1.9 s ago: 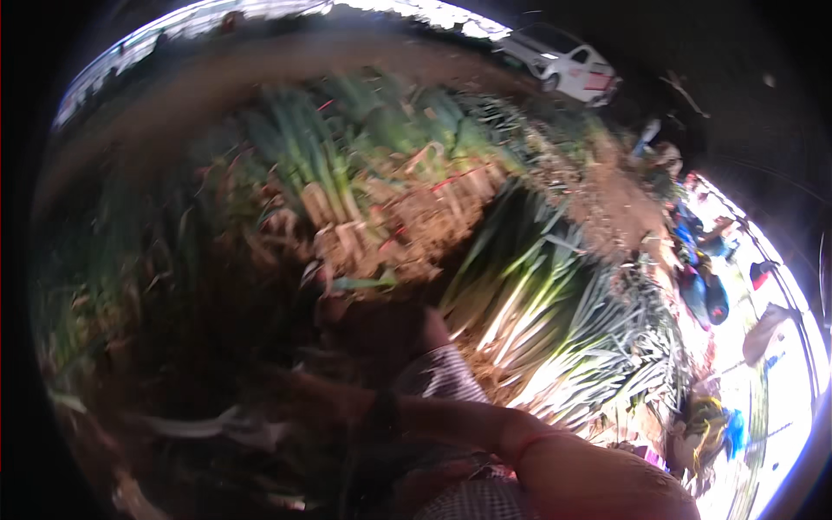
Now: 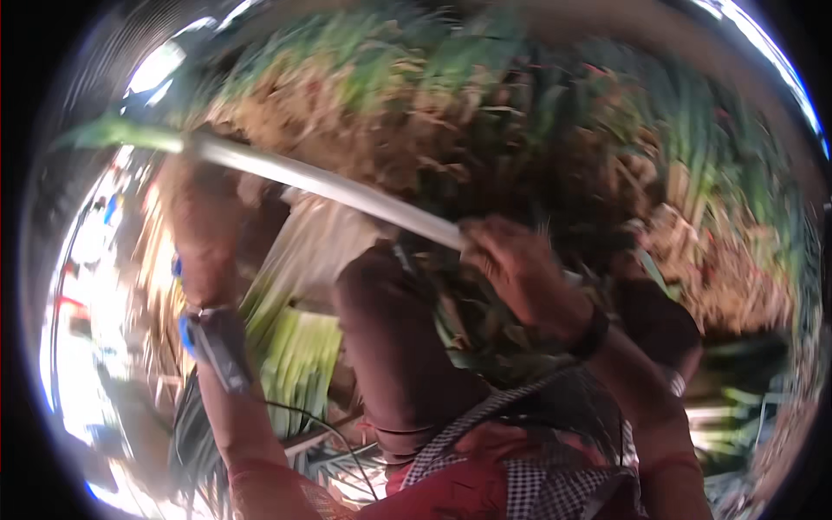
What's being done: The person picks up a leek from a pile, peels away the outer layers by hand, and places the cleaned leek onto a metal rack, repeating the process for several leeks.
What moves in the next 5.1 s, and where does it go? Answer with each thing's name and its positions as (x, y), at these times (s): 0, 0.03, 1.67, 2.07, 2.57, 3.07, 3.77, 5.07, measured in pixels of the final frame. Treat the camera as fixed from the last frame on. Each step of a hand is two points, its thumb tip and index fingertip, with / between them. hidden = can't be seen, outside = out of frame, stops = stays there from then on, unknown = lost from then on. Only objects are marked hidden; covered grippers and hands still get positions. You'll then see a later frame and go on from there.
leek with white stalk and green leaves: (266, 165) (232, 187) (291, 288) (323, 223) hidden hidden hidden hidden
leek with white stalk and green leaves: hidden hidden (503, 132) (503, 132) (516, 143) (491, 180) (488, 146) (514, 174)
left hand: (208, 154)/(219, 136) (177, 176)/(186, 153) (257, 360)/(258, 350) (366, 239)/(374, 226) (440, 219)/(449, 211) (460, 230)/(470, 216) (474, 135)/(485, 136) (475, 153)/(492, 146)
right hand: (459, 262)/(453, 241) (444, 235)/(435, 214) (314, 266)/(315, 265) (449, 214)/(446, 216) (492, 194)/(494, 197) (492, 221)/(478, 222) (476, 264)/(481, 257) (497, 297)/(492, 286)

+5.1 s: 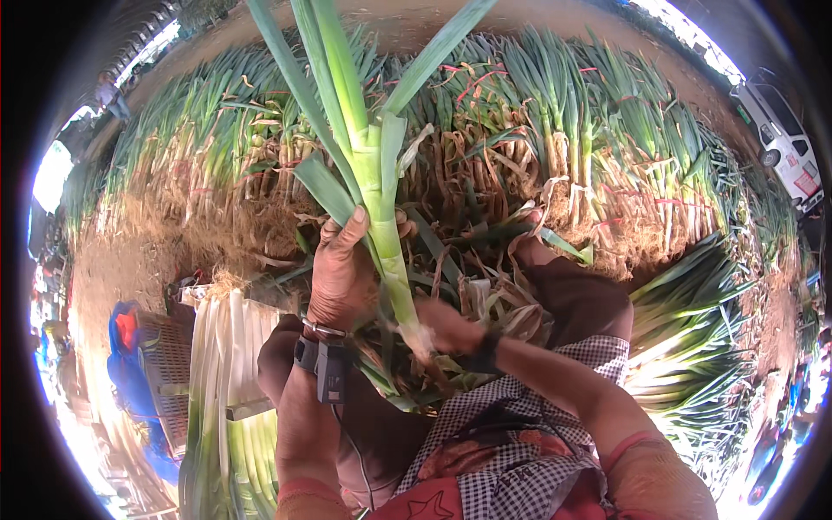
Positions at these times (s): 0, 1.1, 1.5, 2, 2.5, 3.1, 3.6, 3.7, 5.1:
leek with white stalk and green leaves: (382, 224) (381, 198) (375, 189) (409, 165) (376, 161) (353, 186) (312, 224) (294, 229) (236, 304)
left hand: (335, 225)/(351, 208) (378, 242)/(380, 198) (390, 240)/(380, 205) (428, 306)/(434, 304) (399, 256)/(384, 234) (373, 237)/(341, 220) (302, 212)/(301, 199) (288, 198)/(295, 188) (154, 268)/(181, 250)
right hand: (411, 337)/(402, 328) (422, 331)/(423, 319) (428, 337)/(429, 325) (441, 294)/(447, 278) (440, 297)/(437, 278) (424, 295)/(437, 275) (378, 302)/(385, 268) (363, 308)/(367, 273) (404, 370)/(395, 347)

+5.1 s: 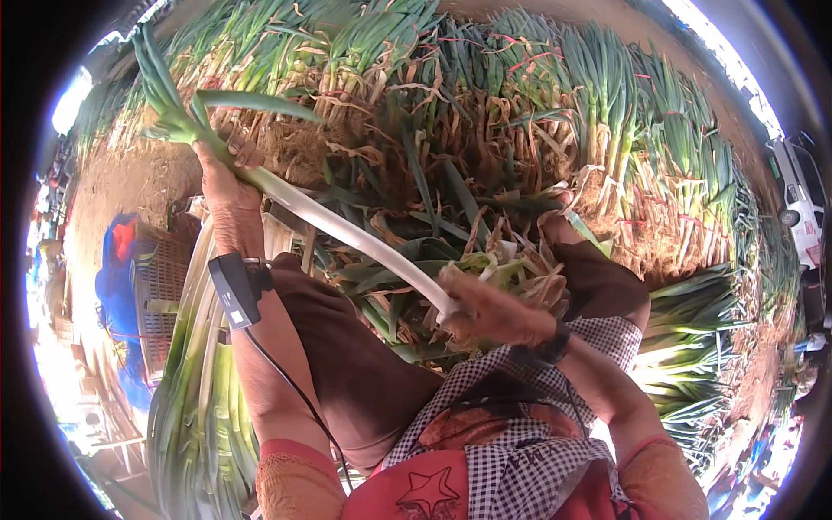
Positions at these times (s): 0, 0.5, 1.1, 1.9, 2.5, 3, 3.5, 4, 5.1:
leek with white stalk and green leaves: (283, 194) (261, 165) (279, 126) (116, 375) (156, 363) (167, 339) (179, 336) (182, 353) (176, 369)
left hand: (192, 140)/(230, 126) (255, 129)/(257, 131) (261, 128)/(283, 115) (109, 399)/(106, 385) (169, 440)/(156, 435) (162, 387)/(154, 375) (174, 388)/(164, 372) (175, 381)/(167, 371) (161, 471)/(161, 470)
right hand: (450, 310)/(447, 283) (418, 332)/(423, 317) (572, 279)/(570, 248) (221, 251)/(204, 232) (208, 231)/(195, 227) (211, 224)/(206, 226) (212, 234)/(204, 235) (216, 247)/(206, 246) (215, 246)/(204, 243)

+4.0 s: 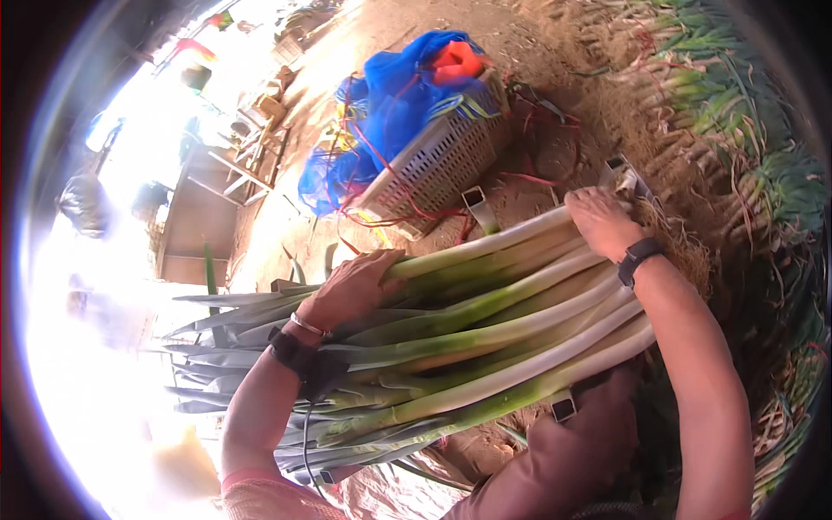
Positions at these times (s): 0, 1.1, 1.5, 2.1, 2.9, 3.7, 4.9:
leek with white stalk and green leaves: (435, 261) (413, 273) (408, 273) (473, 252) hidden hidden hidden
leek with white stalk and green leaves: hidden hidden hidden hidden hidden (737, 308) (738, 445)
left hand: (395, 280)/(394, 253) (260, 317)/(262, 315) (261, 312)/(268, 298) (300, 301)/(313, 290) (789, 398)/(785, 390) (779, 389)/(765, 396) (780, 362)/(775, 367)
right hand: (581, 216)/(571, 199) (579, 211)/(567, 189) (578, 210)/(566, 190) (589, 218)/(587, 202) (694, 402)/(693, 397) (714, 320)/(709, 328) outside/(690, 502)

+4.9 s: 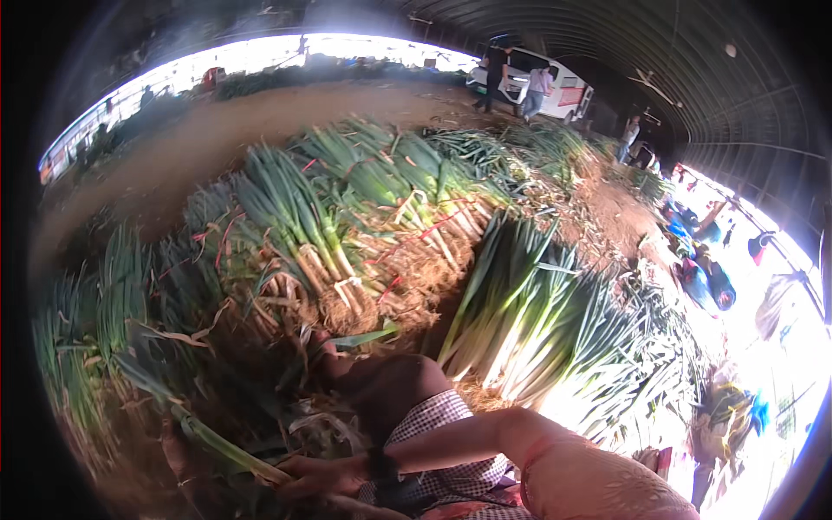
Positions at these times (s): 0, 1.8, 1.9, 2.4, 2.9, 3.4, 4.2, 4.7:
leek with white stalk and green leaves: (224, 446) (163, 440) (161, 443) (188, 432) (155, 419) (152, 378) (146, 426) (139, 453)
left hand: (170, 409)/(183, 400) (134, 434)/(135, 414) (136, 439)/(136, 419) (170, 446)/(176, 413) (186, 434)/(204, 422) (188, 429)/(186, 423) (125, 431)/(149, 402) (120, 452)/(118, 417)
right hand: (280, 490)/(270, 487) (304, 473)/(284, 460) (293, 464)/(275, 448) (283, 464)/(283, 454) (290, 501)/(298, 504) (261, 489)/(263, 489) (250, 504)/(244, 499) (211, 480)/(205, 469)

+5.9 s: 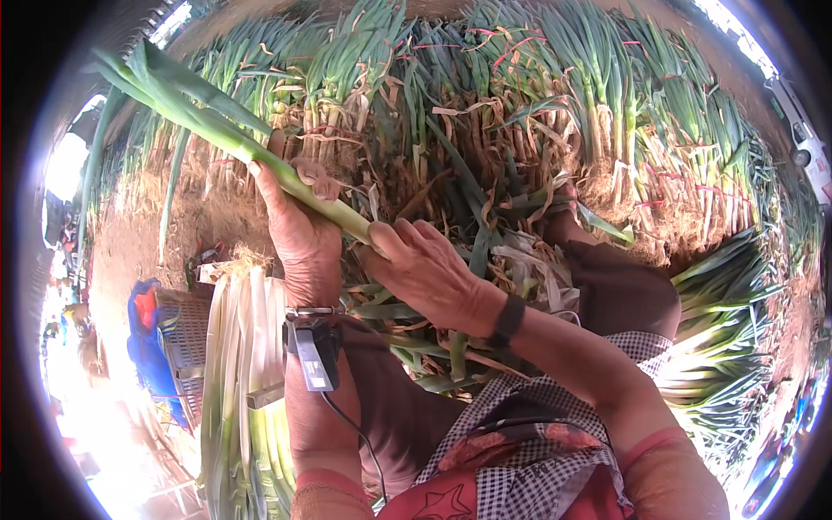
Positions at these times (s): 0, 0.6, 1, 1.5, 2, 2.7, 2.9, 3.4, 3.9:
leek with white stalk and green leaves: (306, 191) (298, 201) (299, 219) (297, 225) (264, 251) (265, 279) (263, 280) (275, 272) (278, 268)
left hand: (254, 168)/(280, 132) (216, 185)/(245, 146) (211, 191)/(244, 147) (195, 189)/(223, 158) (158, 222)/(183, 187) (176, 221)/(198, 204) (168, 230)/(190, 208) (173, 236)/(199, 220) (182, 227)/(207, 214)
right hand: (393, 281)/(385, 262) (413, 292)/(407, 274) (452, 223)/(441, 235) (468, 300)/(457, 275) (536, 350)/(532, 344) (434, 370)/(423, 343) (431, 365)/(422, 341) (436, 331)/(437, 315) (428, 322)/(435, 310)

